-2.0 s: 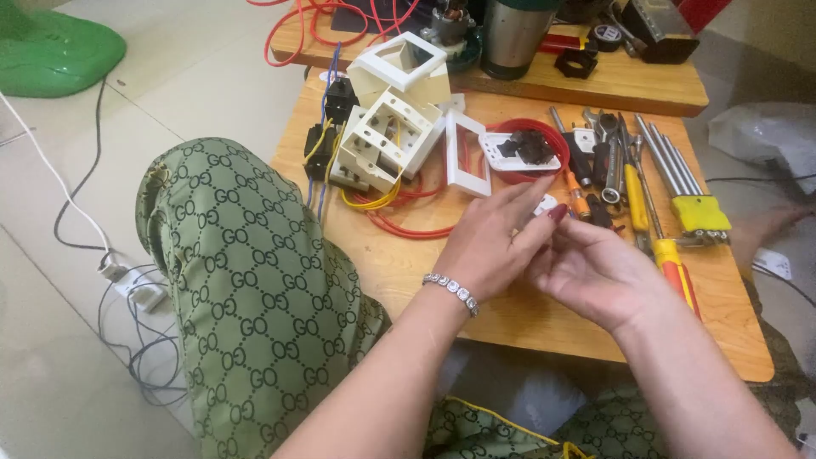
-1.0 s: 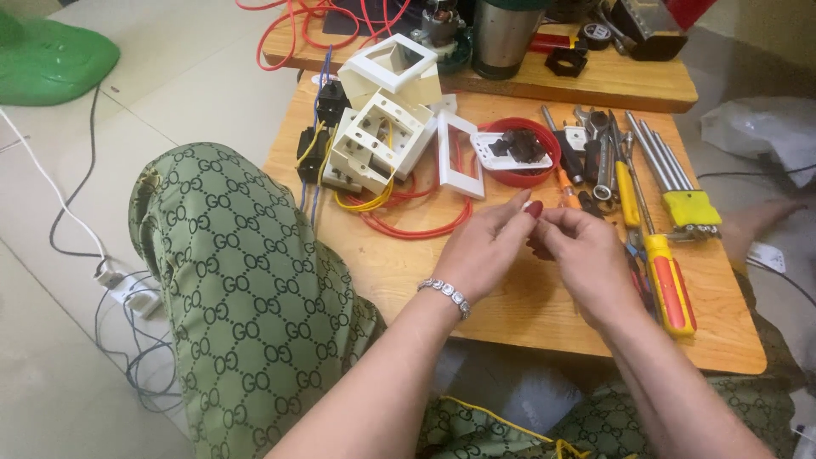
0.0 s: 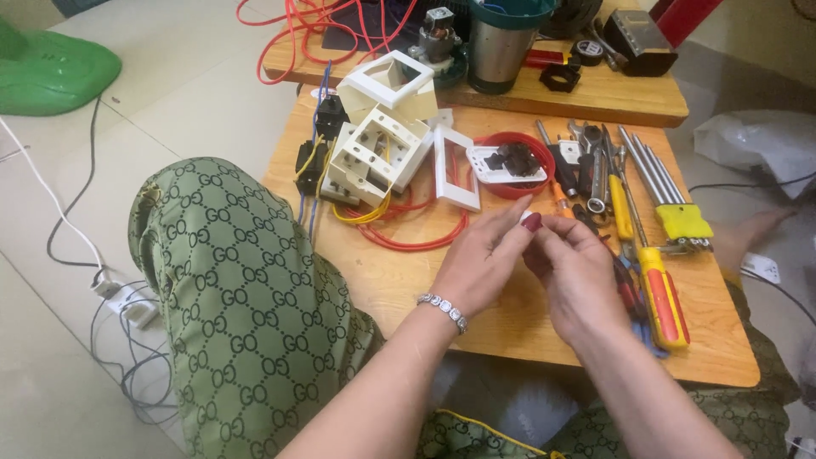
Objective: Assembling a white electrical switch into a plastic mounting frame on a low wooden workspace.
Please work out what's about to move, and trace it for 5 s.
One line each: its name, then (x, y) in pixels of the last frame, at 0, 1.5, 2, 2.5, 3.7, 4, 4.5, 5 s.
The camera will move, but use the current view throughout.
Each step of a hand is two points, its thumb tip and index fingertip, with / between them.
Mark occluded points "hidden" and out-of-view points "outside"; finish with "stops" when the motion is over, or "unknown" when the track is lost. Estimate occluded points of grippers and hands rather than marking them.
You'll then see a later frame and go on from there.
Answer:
white switch mounting plate: (523, 221) (532, 226) (512, 250) (502, 257) (501, 265) (502, 259) (521, 248) (509, 258)
small white piece: hidden hidden hidden (520, 217) (519, 218) (519, 218) (529, 214) (539, 210)
left hand: (530, 221)/(529, 198) (539, 230)/(538, 205) (534, 218)/(531, 214) (520, 210)/(521, 226) (529, 218)/(533, 218) (516, 198)/(527, 210) (538, 222)/(532, 224) (528, 205)/(533, 223)
right hand: (532, 223)/(537, 217) (547, 238)/(547, 235) (530, 223)/(537, 216) (527, 229)/(530, 209) (529, 224)/(536, 219) (525, 232)/(522, 218) (541, 230)/(535, 225) (552, 214)/(546, 214)

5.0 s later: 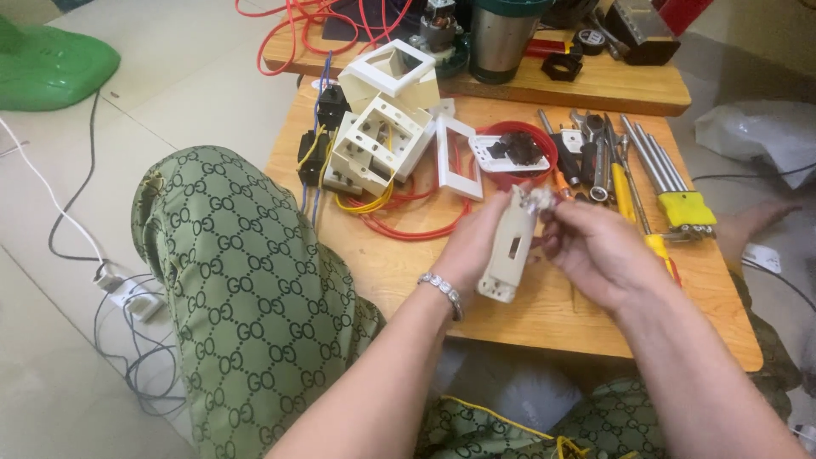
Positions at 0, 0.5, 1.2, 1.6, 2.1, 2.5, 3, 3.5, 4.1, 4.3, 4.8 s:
white switch mounting plate: (511, 246) (515, 241) (511, 236) (516, 220) (509, 230) (511, 233) (510, 233) (511, 231) (516, 204) (516, 221) (505, 231)
small white piece: (541, 199) (526, 194) (532, 188) (526, 191) (523, 188) (521, 183) (525, 190) (523, 187) (520, 189) (527, 194) (514, 190)
left hand: (530, 192)/(535, 212) (506, 184)/(520, 206) (508, 185)/(525, 214) (511, 182)/(521, 198) (494, 181)/(511, 214) (497, 180)/(512, 224) (504, 177)/(516, 190) (497, 181)/(513, 207) (514, 185)/(524, 172) (511, 187)/(518, 187) (494, 178)/(514, 210)
right hand: (554, 202)/(549, 203) (539, 196)/(535, 191) (547, 198)/(541, 189) (536, 211)/(537, 199) (544, 193)/(538, 190) (537, 195)/(534, 186) (536, 196)/(535, 196) (542, 200)/(537, 185) (536, 196)/(537, 194) (542, 190)/(535, 198) (526, 200)/(523, 188)

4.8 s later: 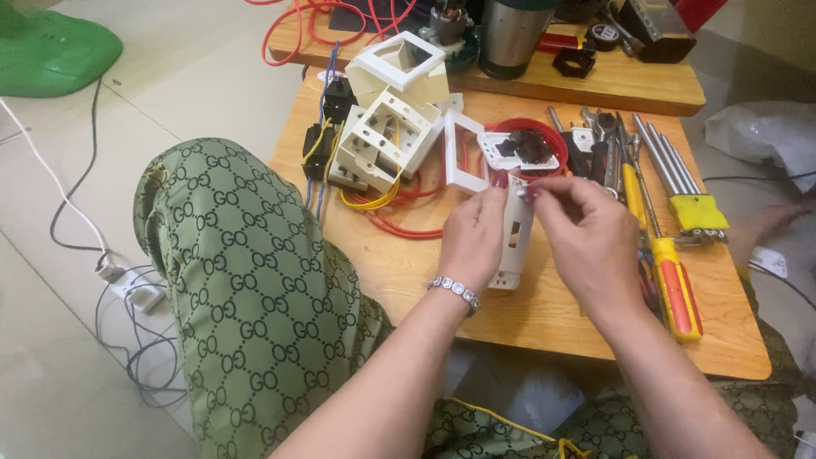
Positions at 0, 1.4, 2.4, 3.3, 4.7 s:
white switch mounting plate: (514, 233) (515, 230) (494, 217) (477, 212) (456, 206)
small white piece: (524, 191) (540, 178) (523, 208) (511, 234) (477, 245)
left hand: (504, 179)/(523, 211) (502, 177)/(521, 193) (472, 166)/(492, 180) (448, 166)/(469, 177) (415, 153)/(437, 147)
right hand: (536, 202)/(533, 189) (553, 194)/(550, 181) (533, 216)/(533, 202) (514, 241)/(518, 229) (485, 263)/(482, 242)

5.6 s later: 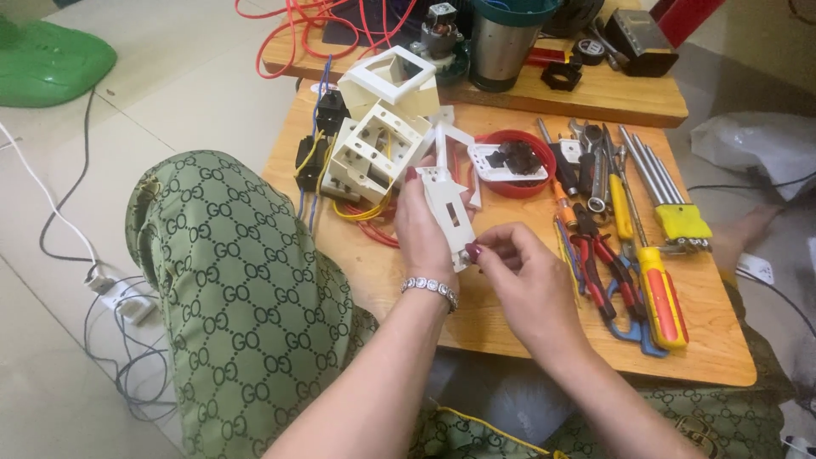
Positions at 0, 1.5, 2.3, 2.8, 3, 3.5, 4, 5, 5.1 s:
white switch mounting plate: (449, 217) (451, 215) (474, 201) (468, 190) (445, 211) (448, 211) (456, 219) (459, 217) (463, 216)
small white piece: (464, 255) (463, 260) hidden hidden hidden hidden (475, 256) (498, 237) (498, 228)
left hand: (412, 167)/(432, 161) (420, 168)/(438, 151) (464, 174)/(476, 146) (462, 176)/(471, 150) (425, 173)/(440, 162) (435, 170)/(440, 157) (431, 175)/(445, 153) (421, 164)/(447, 153) (421, 165)/(450, 156)
right hand: (479, 255)/(479, 245) (476, 263)/(475, 255) (485, 260)/(476, 256) (469, 263)/(463, 263) (466, 270)/(459, 258) (466, 273)/(460, 264) (492, 261)/(486, 259) (508, 237)/(504, 233) (508, 242)/(506, 228)

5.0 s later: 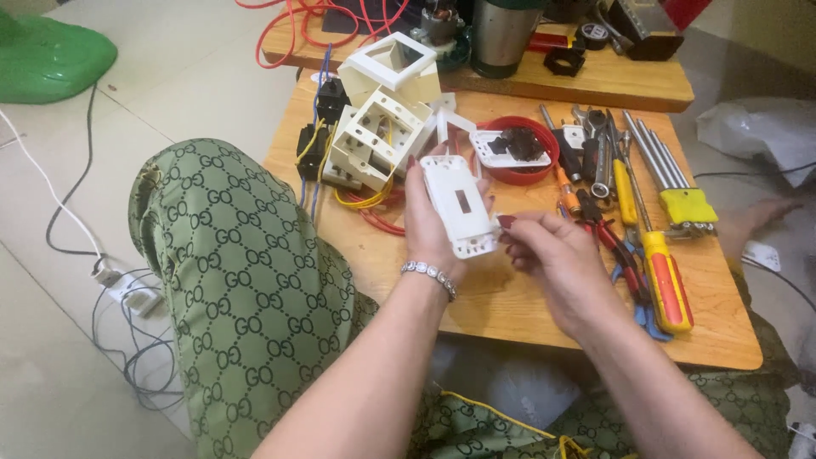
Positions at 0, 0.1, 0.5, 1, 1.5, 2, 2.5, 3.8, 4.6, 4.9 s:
white switch mounting plate: (459, 205) (463, 205) (492, 239) (482, 238) (460, 207) (459, 201) (454, 198) stops
small white piece: (497, 224) (497, 215) (479, 186) (479, 187) (456, 252) (468, 242) (481, 233) (485, 232) (476, 236) (461, 238)
left hand: (420, 153)/(446, 142) (420, 153)/(449, 145) (455, 164)/(506, 167) (452, 159)/(495, 165) (451, 156)/(454, 165) (414, 142)/(452, 134) (408, 145)/(436, 127) (402, 137)/(433, 115) (411, 137)/(440, 115) (399, 143)/(431, 123)
right hand: (507, 225)/(504, 221) (507, 230)/(505, 216) (489, 204)/(490, 196) (485, 209)/(487, 197) (470, 262)/(469, 249) (482, 250)/(481, 240) (492, 238)/(489, 230) (495, 233)/(493, 220) (489, 235)/(480, 229) (474, 243)/(471, 235)

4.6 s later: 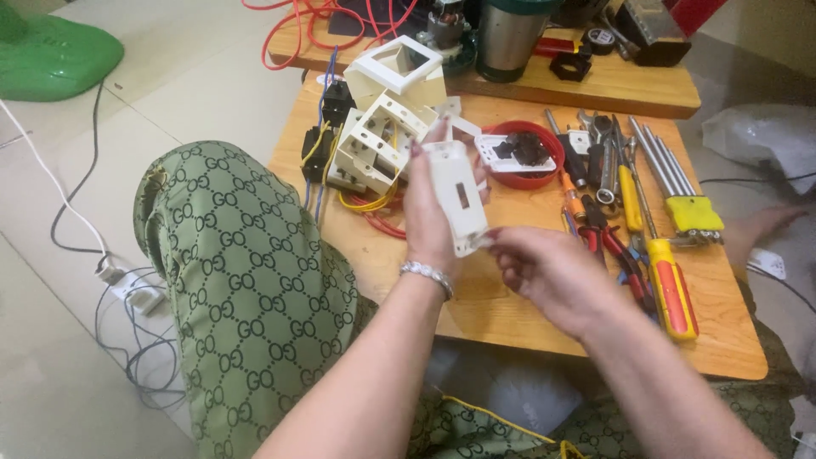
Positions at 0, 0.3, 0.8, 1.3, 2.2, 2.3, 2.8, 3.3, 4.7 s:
white switch mounting plate: (458, 196) (453, 197) (452, 201) (448, 196) (447, 190) (464, 193) (475, 190) (476, 192) (537, 238)
small white piece: (479, 240) (464, 242) (464, 243) (480, 233) (471, 234) (507, 208) (507, 182) (517, 189) (569, 173)
left hand: (416, 140)/(445, 117) (403, 146)/(436, 125) (411, 147)/(437, 129) (394, 149)/(424, 127) (387, 151)/(417, 136) (422, 151)/(444, 149) (454, 161)/(484, 182) (450, 146)/(472, 168) (552, 190)/(583, 209)
right hand: (493, 239)/(484, 232) (478, 247)/(475, 239) (472, 247)/(476, 246) (485, 234)/(491, 228) (477, 241)/(479, 227) (510, 220)/(511, 207) (513, 199)/(516, 187) (527, 197)/(524, 188) (587, 169)/(579, 162)

